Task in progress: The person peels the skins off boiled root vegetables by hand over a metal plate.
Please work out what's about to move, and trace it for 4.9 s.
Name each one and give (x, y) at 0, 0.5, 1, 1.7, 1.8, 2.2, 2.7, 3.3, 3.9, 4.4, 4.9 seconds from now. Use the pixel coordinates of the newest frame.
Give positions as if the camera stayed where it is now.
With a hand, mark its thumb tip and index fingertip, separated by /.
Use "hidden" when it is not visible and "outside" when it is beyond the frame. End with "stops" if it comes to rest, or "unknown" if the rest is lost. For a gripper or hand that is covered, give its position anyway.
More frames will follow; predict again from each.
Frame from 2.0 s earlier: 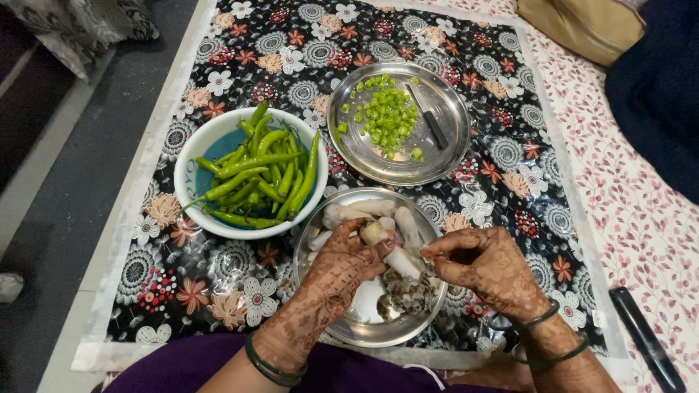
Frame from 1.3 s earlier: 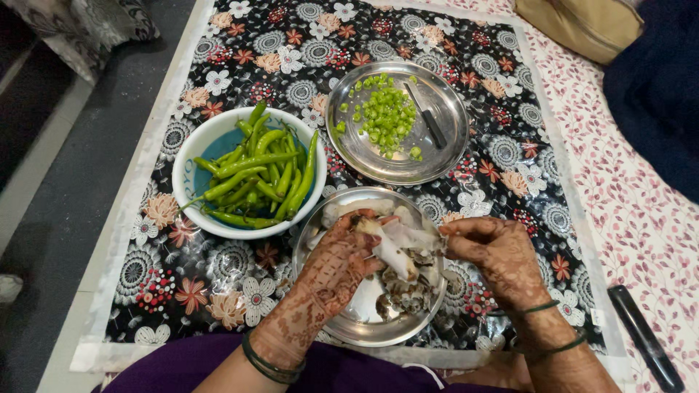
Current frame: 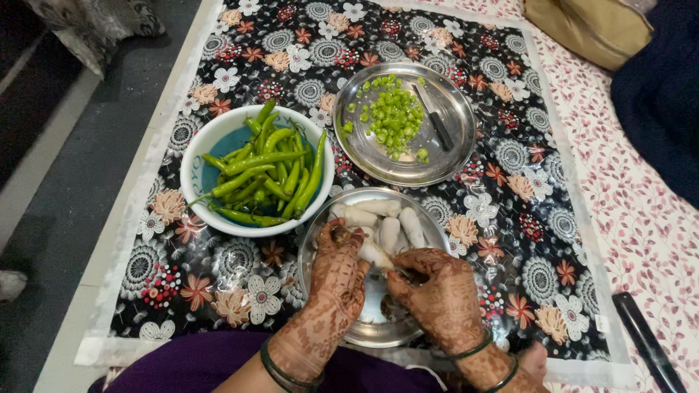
white boiled taro root: (371, 252) (389, 246) (385, 233) (412, 245) (409, 247) (408, 248) (409, 250) (403, 230) (393, 243) (379, 236) (378, 236)
left hand: (359, 237)/(349, 222) (366, 231)/(363, 212) (356, 220)/(353, 202) (403, 250)/(398, 236) (401, 250)/(399, 238) (393, 241)/(399, 236) (391, 241)/(406, 246) (399, 245)/(397, 228) (380, 223)/(401, 231) (383, 229)/(396, 232) (408, 253)/(406, 241)
right hand: (390, 275)/(398, 258) (427, 262)/(422, 249) (424, 260)/(411, 243) (453, 245)/(442, 236) (463, 240)/(446, 228) (447, 246)/(437, 242) (462, 239)/(448, 231) (424, 245)/(418, 234) (460, 233)/(447, 227) (419, 254)/(420, 240) (404, 266)/(407, 248)

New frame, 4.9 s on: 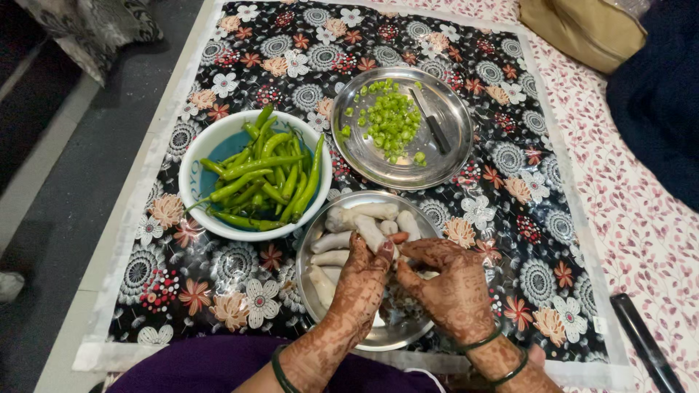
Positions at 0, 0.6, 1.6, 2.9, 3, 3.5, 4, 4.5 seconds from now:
white boiled taro root: (375, 238) (388, 239) (386, 245) (393, 240) (396, 244) (378, 238) (385, 245) (369, 248)
left hand: (404, 255)/(403, 242) (396, 248)/(400, 237) (384, 243)/(384, 229) (384, 235)/(379, 218) (386, 239)/(382, 222) (381, 238)/(373, 221) (383, 233)/(387, 224) (337, 212)/(379, 225)
right hand: (400, 268)/(403, 250) (427, 259)/(423, 245) (433, 259)/(430, 240) (432, 257)/(428, 243) (436, 260)/(434, 244) (464, 235)/(464, 223) (409, 263)/(410, 251) (457, 251)/(455, 236)

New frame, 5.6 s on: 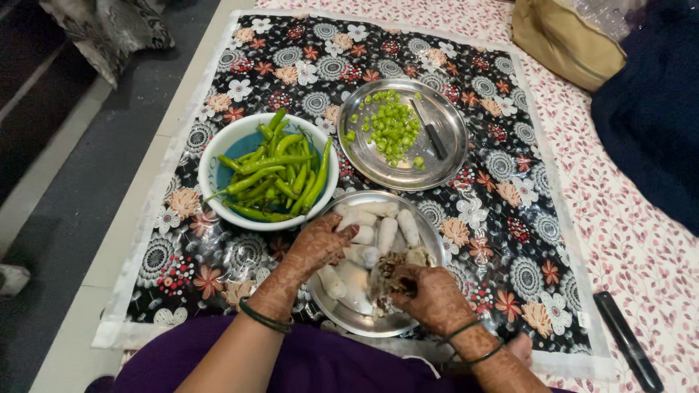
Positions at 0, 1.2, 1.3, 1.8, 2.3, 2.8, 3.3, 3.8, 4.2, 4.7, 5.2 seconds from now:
left hand: (354, 227)/(347, 228) (361, 250)/(351, 240) (360, 251)/(351, 241) (359, 255)/(351, 247) (337, 273)/(331, 268) (344, 241)/(343, 223) (365, 250)/(364, 231) (378, 264)/(374, 239) (368, 245)/(364, 224) (369, 244)/(364, 225) (366, 239)/(360, 221)
right hand: (400, 300)/(402, 278) (466, 254)/(465, 255) (451, 263)/(452, 257) (417, 275)/(427, 264) (424, 262)/(423, 255) (419, 274)/(409, 259) (423, 262)/(406, 244) (437, 260)/(420, 244) (433, 251)/(425, 248) (416, 268)/(416, 242) (420, 270)/(418, 247)

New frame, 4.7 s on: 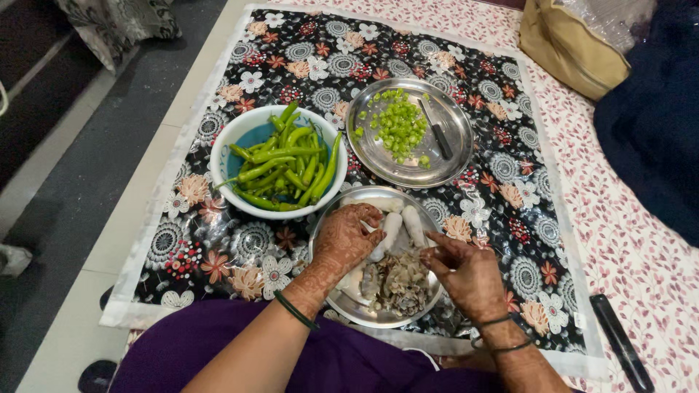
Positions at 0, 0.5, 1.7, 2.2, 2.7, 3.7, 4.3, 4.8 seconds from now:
left hand: (382, 238)/(378, 219) (380, 233)/(374, 215) (379, 228)/(373, 211) (379, 227)/(372, 210) (378, 224)/(372, 207) (379, 225)/(373, 207) (376, 222)/(370, 204) (371, 220)/(367, 206)
right hand: (425, 263)/(426, 239) (429, 266)/(427, 245) (443, 260)/(448, 258) (443, 251)/(428, 249) (466, 254)/(452, 250) (449, 256)/(439, 243) (478, 238)/(455, 251) (446, 314)/(435, 259)

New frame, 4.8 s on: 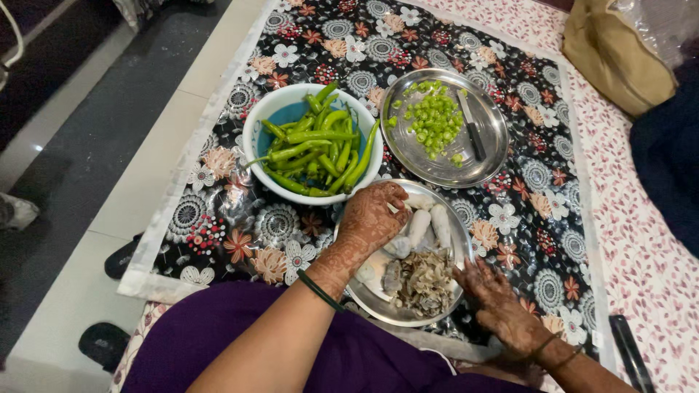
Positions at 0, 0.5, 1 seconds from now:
left hand: (407, 215)/(403, 200) (402, 219)/(399, 203) (351, 203)/(402, 250)
right hand: (468, 317)/(462, 261) (501, 339)/(472, 275) (471, 259)/(469, 253)

